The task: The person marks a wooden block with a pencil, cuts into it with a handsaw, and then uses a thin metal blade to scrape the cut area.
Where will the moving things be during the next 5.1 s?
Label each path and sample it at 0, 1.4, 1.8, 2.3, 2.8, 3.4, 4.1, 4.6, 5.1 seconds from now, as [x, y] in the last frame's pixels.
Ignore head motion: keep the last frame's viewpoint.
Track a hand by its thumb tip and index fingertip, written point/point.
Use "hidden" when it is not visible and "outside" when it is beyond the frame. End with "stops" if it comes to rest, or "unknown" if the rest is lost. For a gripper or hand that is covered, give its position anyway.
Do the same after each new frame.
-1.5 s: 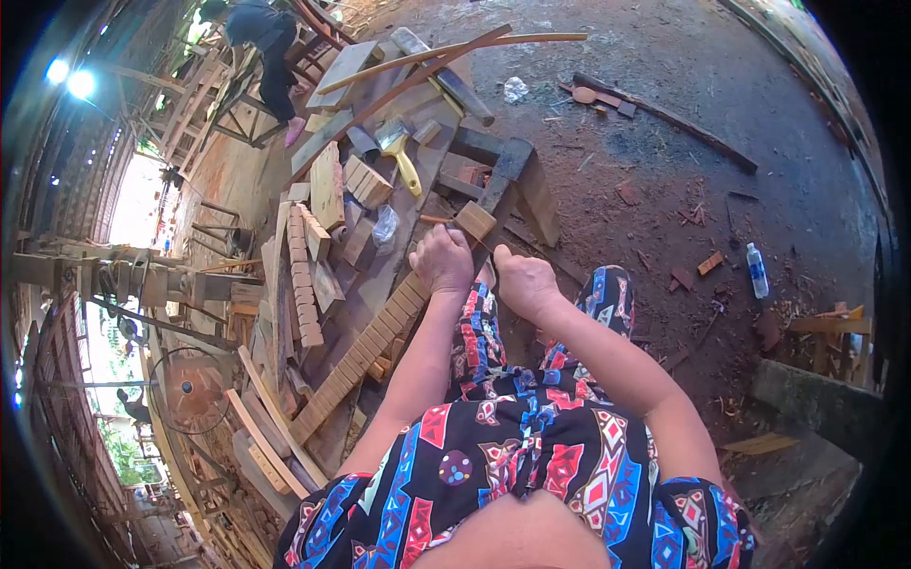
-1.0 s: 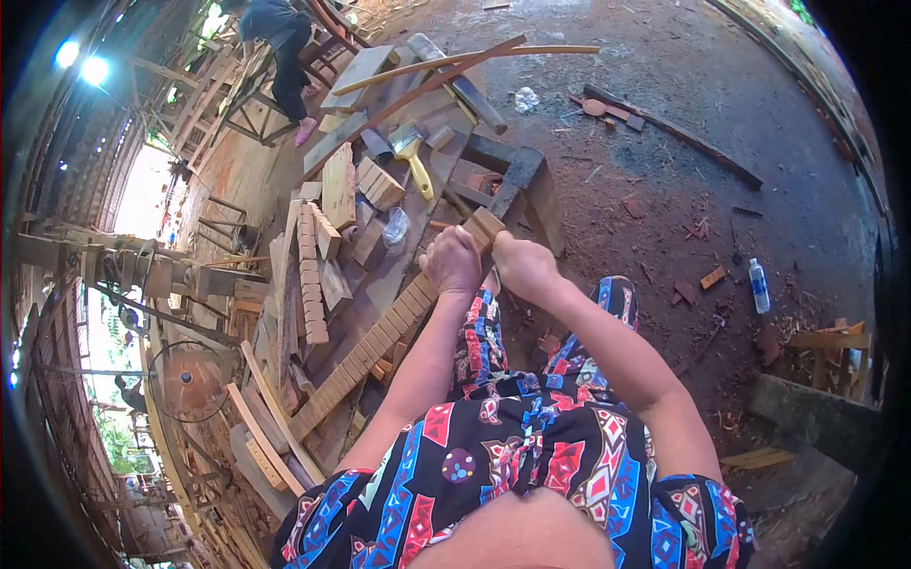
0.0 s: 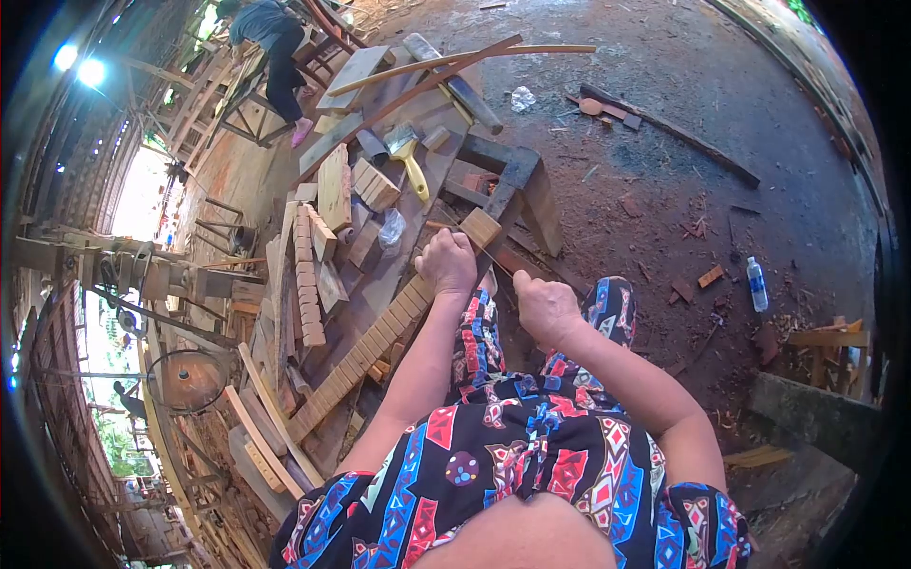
thin flat metal blade: [485, 252] [473, 240] [481, 246] [476, 243] [505, 243] [485, 251] [466, 233] [468, 233] [476, 241]
right hand: [526, 296]/[529, 290] [509, 277]/[510, 269] [521, 288]/[522, 280] [509, 279]/[515, 271] [527, 272]/[540, 272] [518, 285]/[527, 284] [510, 278]/[510, 271] [512, 277]/[511, 269] [514, 281]/[516, 276]

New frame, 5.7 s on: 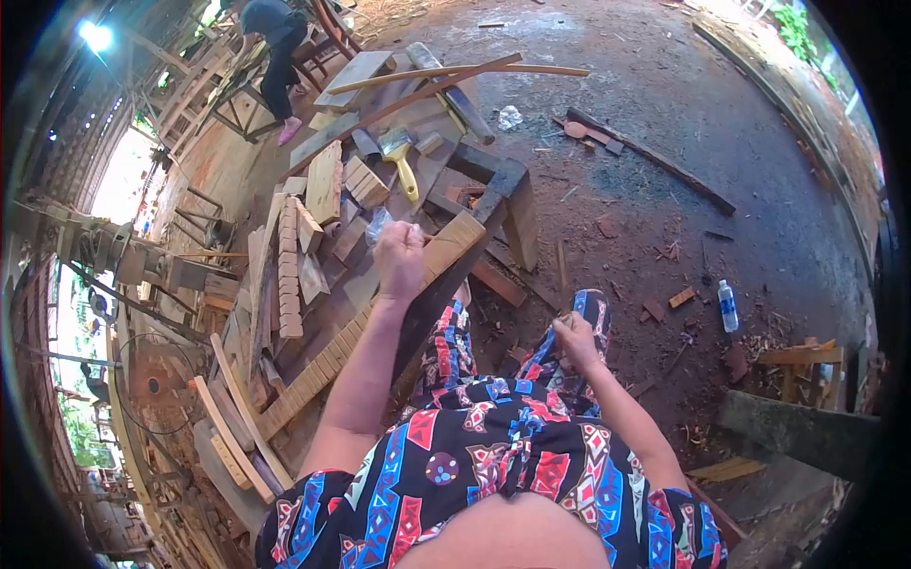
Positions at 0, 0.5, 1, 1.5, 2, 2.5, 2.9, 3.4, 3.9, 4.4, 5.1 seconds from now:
thin flat metal blade: [561, 275] [578, 267] [576, 270] [577, 272] [584, 280] [579, 237] [507, 244] [456, 251] [459, 248] [468, 247] [454, 234]
long notched wooden block: [363, 324] [382, 307] [382, 307] [382, 307] [382, 307] [382, 307] [363, 327] [366, 325] [367, 323] stops
left hand: [415, 228]/[414, 231] outside/[462, 473] unknown
right hand: [555, 320]/[558, 321] [566, 307]/[569, 313] [564, 309]/[566, 314] [564, 310]/[566, 315] [574, 311]/[575, 317] [578, 290]/[576, 294] [506, 289]/[519, 287] [495, 295]/[496, 282] [502, 305]/[502, 296] [503, 291]/[505, 284] [495, 283]/[495, 274]

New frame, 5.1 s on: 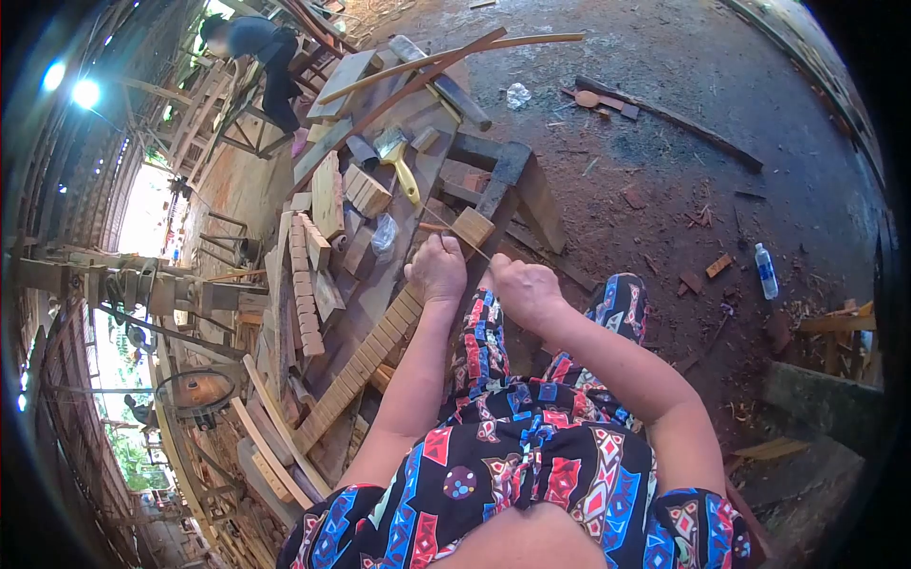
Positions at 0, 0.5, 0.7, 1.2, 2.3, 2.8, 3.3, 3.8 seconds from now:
thin flat metal blade: [458, 235] [459, 237] [467, 245] [469, 245] [457, 232] [463, 237] [472, 245] [485, 255]
right hand: [509, 281]/[508, 271] [509, 282]/[510, 274] [520, 297]/[519, 286] [521, 294]/[522, 285] [506, 275]/[505, 266] [512, 279]/[511, 270] [519, 288]/[519, 279] [528, 294]/[528, 286]

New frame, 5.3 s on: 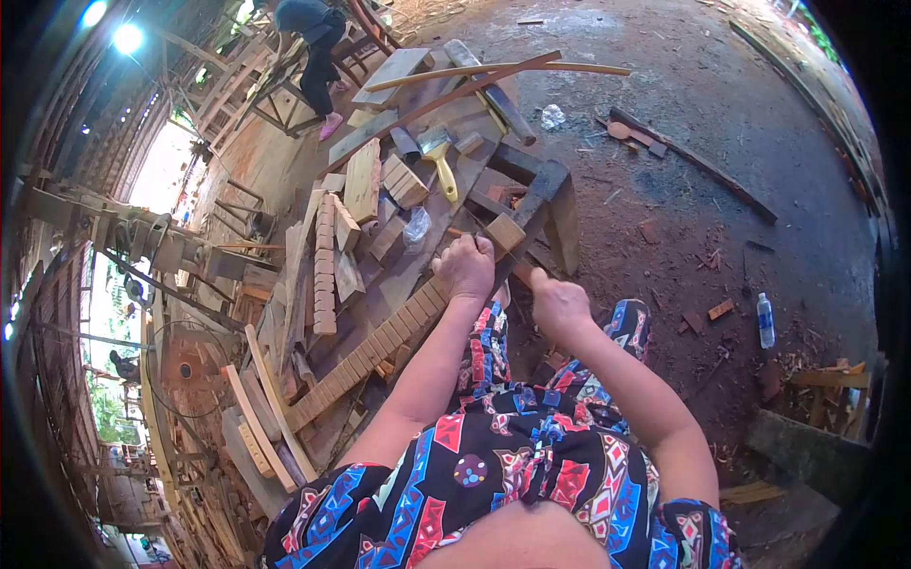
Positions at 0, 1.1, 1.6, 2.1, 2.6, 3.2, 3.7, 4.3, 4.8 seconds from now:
thin flat metal blade: [505, 249] [505, 235] [507, 240] [514, 244] [515, 245] [505, 236] stops
right hand: [538, 294]/[543, 287] [529, 289]/[546, 277] [529, 287]/[546, 281] [534, 288]/[552, 285] [543, 293]/[555, 285] [532, 281]/[543, 271] [527, 273]/[534, 266] [536, 278]/[541, 271] [539, 281]/[544, 271]

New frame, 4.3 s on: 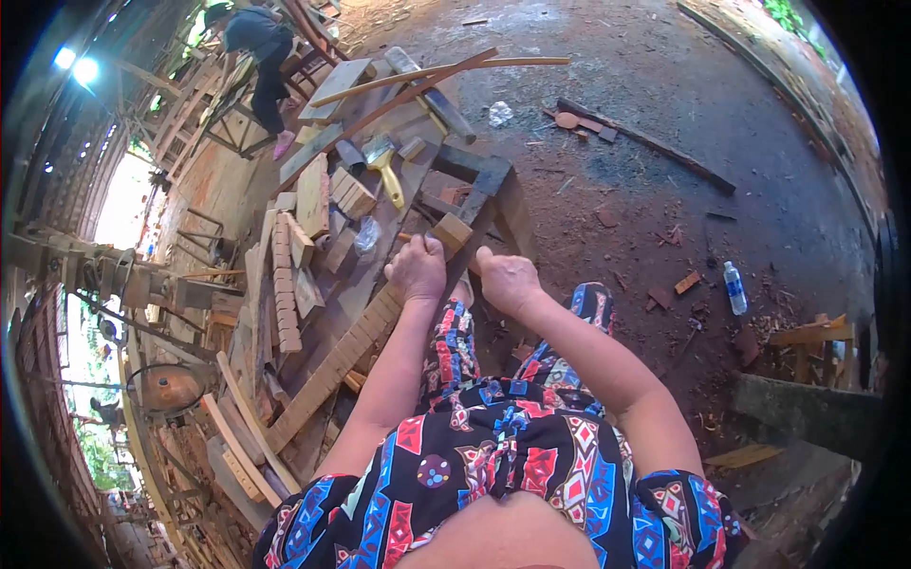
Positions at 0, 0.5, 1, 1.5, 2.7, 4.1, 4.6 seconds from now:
thin flat metal blade: [448, 235] [446, 232] [458, 238] [574, 233] [589, 266] [594, 268] [492, 211]
left hand: [428, 238]/[421, 247] [429, 238]/[422, 246] [429, 239]/[423, 248] [447, 235]/[422, 245] [433, 244]/[422, 239] [458, 263]/[424, 238] [427, 227]/[420, 233]
right hand: [486, 273]/[491, 265] [490, 276]/[493, 265] [501, 279]/[502, 272] [563, 290]/[564, 294] [578, 308]/[580, 313] [583, 301]/[581, 308] [531, 268]/[537, 262]

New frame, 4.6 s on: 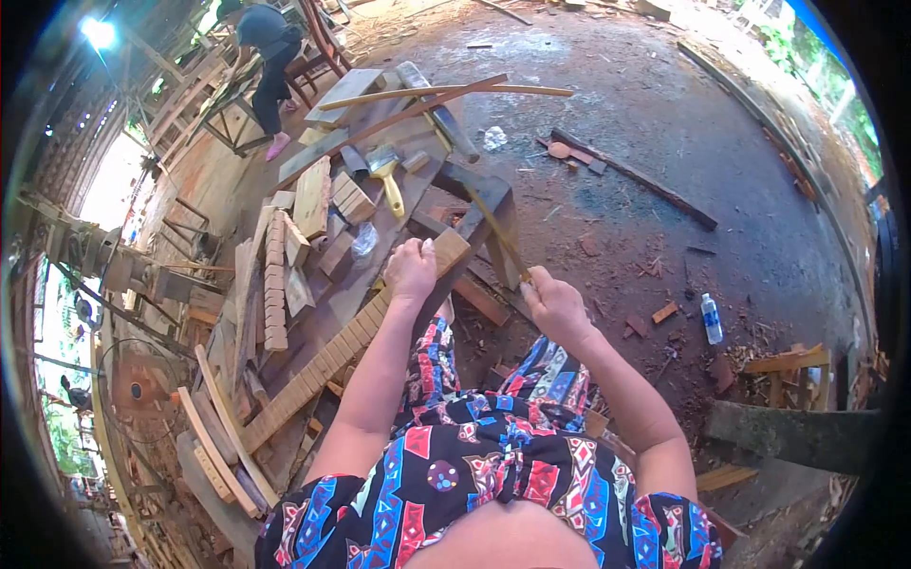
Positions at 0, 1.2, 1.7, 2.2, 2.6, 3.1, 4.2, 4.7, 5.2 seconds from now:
thin flat metal blade: [495, 228] [464, 251] [468, 252] [467, 252] [451, 235] [456, 240] [481, 268] stops
right hand: [528, 283]/[533, 279] [508, 302]/[509, 294] [510, 302]/[510, 293] [511, 303]/[511, 292] [492, 285]/[494, 276] [499, 293]/[500, 284] [525, 315]/[524, 307] [520, 312]/[521, 304] [524, 321]/[528, 318]

